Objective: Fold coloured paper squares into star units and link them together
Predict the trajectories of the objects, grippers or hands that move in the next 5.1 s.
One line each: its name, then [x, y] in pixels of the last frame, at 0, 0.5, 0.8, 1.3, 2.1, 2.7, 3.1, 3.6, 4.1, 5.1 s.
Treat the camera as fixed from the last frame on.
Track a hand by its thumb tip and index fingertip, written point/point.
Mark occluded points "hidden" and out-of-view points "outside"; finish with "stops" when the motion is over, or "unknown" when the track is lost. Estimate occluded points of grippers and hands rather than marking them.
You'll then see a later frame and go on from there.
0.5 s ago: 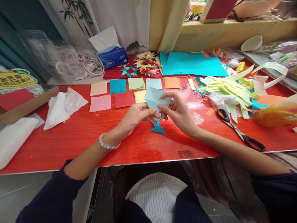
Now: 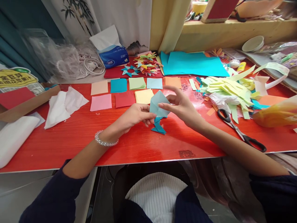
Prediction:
light blue paper square: [160, 104] [158, 119] [158, 112] [158, 113] [157, 118] [157, 121] [157, 118] stops
left hand: [160, 116]/[156, 117] [155, 111]/[149, 116] [156, 104]/[151, 111] [157, 110]/[152, 116] [158, 115]/[151, 118] [156, 109]/[153, 114] [157, 108]/[151, 113] [161, 113]/[150, 117] [159, 110]/[154, 114] [160, 112]/[151, 117]
right hand: [159, 106]/[159, 94] [157, 109]/[156, 109] [157, 106]/[158, 112] [158, 105]/[158, 112] [156, 109]/[158, 116] [153, 115]/[165, 120] [156, 111]/[165, 118] [156, 108]/[163, 115] [157, 107]/[164, 114] [155, 108]/[160, 114]

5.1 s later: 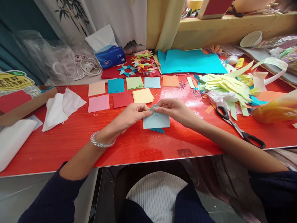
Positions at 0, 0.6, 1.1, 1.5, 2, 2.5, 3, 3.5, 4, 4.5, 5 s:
light blue paper square: [156, 118] [156, 121] [153, 119] [154, 120] [155, 121] [154, 123] [155, 125] [156, 127] [156, 129] [155, 129] [154, 127]
left hand: [157, 111]/[149, 116] [155, 108]/[154, 113] [152, 106]/[151, 110] [156, 111]/[153, 112] [158, 118]/[152, 119] [155, 119]/[151, 122] [155, 121]/[151, 125] [156, 123]/[152, 122] [159, 118]/[155, 121] [158, 117]/[155, 120] [158, 114]/[154, 117]
right hand: [153, 108]/[158, 113] [151, 115]/[158, 118] [151, 117]/[151, 118] [152, 114]/[158, 116] [153, 113]/[162, 119] [153, 117]/[156, 120] [153, 120]/[162, 123] [154, 122]/[165, 123] [153, 123]/[162, 126] [153, 122]/[167, 125] [156, 118]/[159, 123]

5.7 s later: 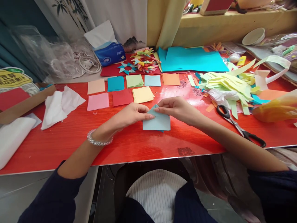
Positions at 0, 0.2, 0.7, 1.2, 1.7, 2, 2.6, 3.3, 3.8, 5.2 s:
light blue paper square: [156, 119] [156, 120] [156, 122] [155, 125] [155, 123] [155, 123] [154, 117] [146, 113] [153, 92] [155, 100]
left hand: [157, 118]/[153, 120] [159, 115]/[152, 118] [158, 118]/[153, 120] [157, 121]/[152, 123] [158, 112]/[153, 116] [155, 114]/[153, 116] [157, 112]/[149, 115] [148, 100]/[144, 103] [152, 104]/[149, 104] [153, 103]/[157, 96]
right hand: [153, 109]/[157, 115] [152, 110]/[158, 116] [152, 111]/[155, 115] [154, 110]/[155, 115] [154, 109]/[156, 112] [156, 108]/[156, 112] [154, 108]/[157, 113] [158, 120]/[169, 124] [162, 94]/[162, 103] [155, 109]/[156, 111]

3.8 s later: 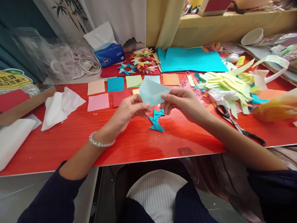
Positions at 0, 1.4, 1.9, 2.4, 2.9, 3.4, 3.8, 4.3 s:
light blue paper square: [153, 92] [155, 101] [155, 100] [155, 100] [156, 101] [159, 97] [157, 101] [154, 115]
left hand: [153, 104]/[149, 105] [153, 104]/[157, 97] [155, 103]/[150, 97] [157, 104]/[149, 104] [158, 105]/[150, 105] [159, 110]/[153, 115] [158, 110]/[154, 112] [159, 110]/[150, 114]
right hand: [162, 94]/[162, 104] [155, 109]/[157, 111] [156, 110]/[160, 114] [155, 111]/[160, 115] [153, 111]/[158, 115] [156, 107]/[161, 111] [155, 111]/[161, 115] [156, 121]/[162, 124]

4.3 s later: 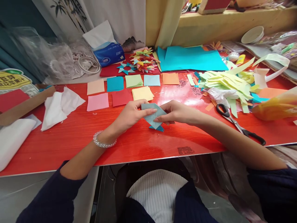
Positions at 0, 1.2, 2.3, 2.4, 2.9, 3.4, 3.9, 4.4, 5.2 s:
light blue paper square: [154, 115] [151, 111] [149, 111] [149, 111] [152, 111] [153, 99] [152, 99] [154, 103] [159, 97]
left hand: [159, 109]/[149, 113] [154, 103]/[153, 107] [155, 105]/[153, 107] [155, 105]/[154, 108] [153, 108]/[150, 110] [152, 104]/[150, 105] [152, 102]/[148, 103] [147, 103]/[148, 97] [155, 111]/[156, 109]
right hand: [155, 120]/[161, 123] [156, 103]/[159, 106] [153, 115]/[162, 119] [153, 115]/[163, 118] [156, 107]/[161, 113] [154, 104]/[154, 109] [154, 104]/[154, 107] [154, 107]/[154, 110] [161, 98]/[156, 96]

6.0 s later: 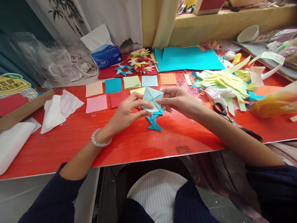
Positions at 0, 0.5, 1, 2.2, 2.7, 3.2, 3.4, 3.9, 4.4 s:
light blue paper square: [153, 99] [151, 95] [150, 98] [149, 99] [151, 99] [151, 101] [151, 101] [151, 101] [151, 106]
left hand: [151, 113]/[155, 108] [149, 105]/[150, 107] [151, 106]/[148, 104] [152, 103]/[143, 95] [154, 106]/[150, 104] [154, 108]/[150, 112] [153, 105]/[150, 113] [150, 106]/[151, 112] [153, 106]/[150, 116]
right hand: [156, 101]/[158, 102] [154, 105]/[157, 106] [149, 108]/[155, 113] [147, 111]/[153, 116] [149, 110]/[153, 115] [148, 116]/[154, 119] [148, 116]/[153, 118] [151, 115]/[156, 118] [150, 120]/[156, 123]

